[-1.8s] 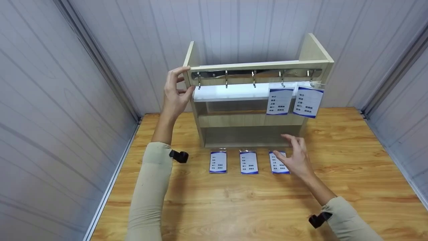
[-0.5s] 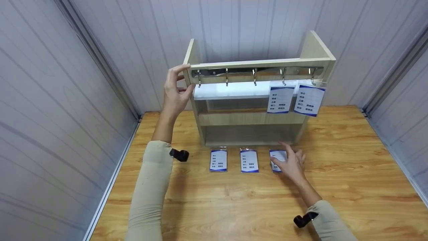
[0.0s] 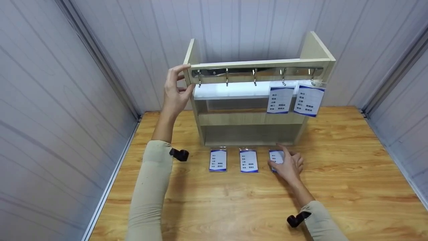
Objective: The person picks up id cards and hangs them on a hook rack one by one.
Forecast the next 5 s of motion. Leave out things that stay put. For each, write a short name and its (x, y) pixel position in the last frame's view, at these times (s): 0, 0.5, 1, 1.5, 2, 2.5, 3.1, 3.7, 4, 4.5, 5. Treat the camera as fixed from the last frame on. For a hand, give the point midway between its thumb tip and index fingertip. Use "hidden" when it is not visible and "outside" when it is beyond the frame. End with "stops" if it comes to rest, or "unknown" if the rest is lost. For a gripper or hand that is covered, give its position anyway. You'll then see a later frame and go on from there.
blue and white ID card: (278, 161) (278, 161) (277, 160) (276, 159) (277, 158) (277, 158) (276, 156) (273, 151) (272, 148) (271, 145) (270, 139)
right hand: (271, 152) (272, 153) (271, 154) (273, 154) (273, 153) (273, 151) (271, 149) (268, 144) (266, 142) (264, 136) (262, 130)

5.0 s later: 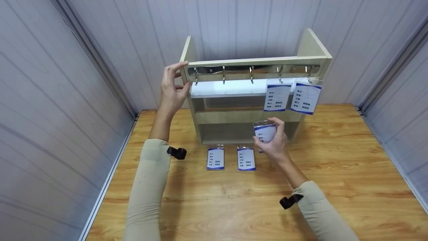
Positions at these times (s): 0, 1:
blue and white ID card: (267, 137) (264, 121)
right hand: (260, 128) (257, 110)

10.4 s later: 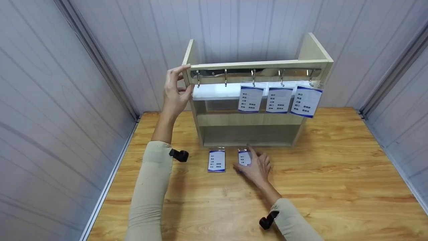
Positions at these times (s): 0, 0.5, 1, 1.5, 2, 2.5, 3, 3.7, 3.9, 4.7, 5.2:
blue and white ID card: (246, 161) (245, 161) (245, 162) (242, 161) (239, 160) (241, 159) (242, 159) (242, 157) (242, 156) (240, 149) (239, 144)
right hand: (239, 152) (240, 154) (240, 157) (239, 158) (238, 158) (238, 155) (239, 153) (239, 151) (239, 149) (235, 142) (235, 138)

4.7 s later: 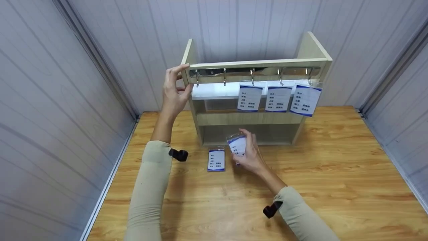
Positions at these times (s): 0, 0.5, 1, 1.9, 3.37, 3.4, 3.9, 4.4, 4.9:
blue and white ID card: (239, 148) (238, 144) (237, 139) (236, 131) (229, 111) (229, 111) (228, 104) stops
right hand: (235, 142) (234, 137) (232, 132) (230, 122) (224, 101) (224, 100) (221, 93) stops

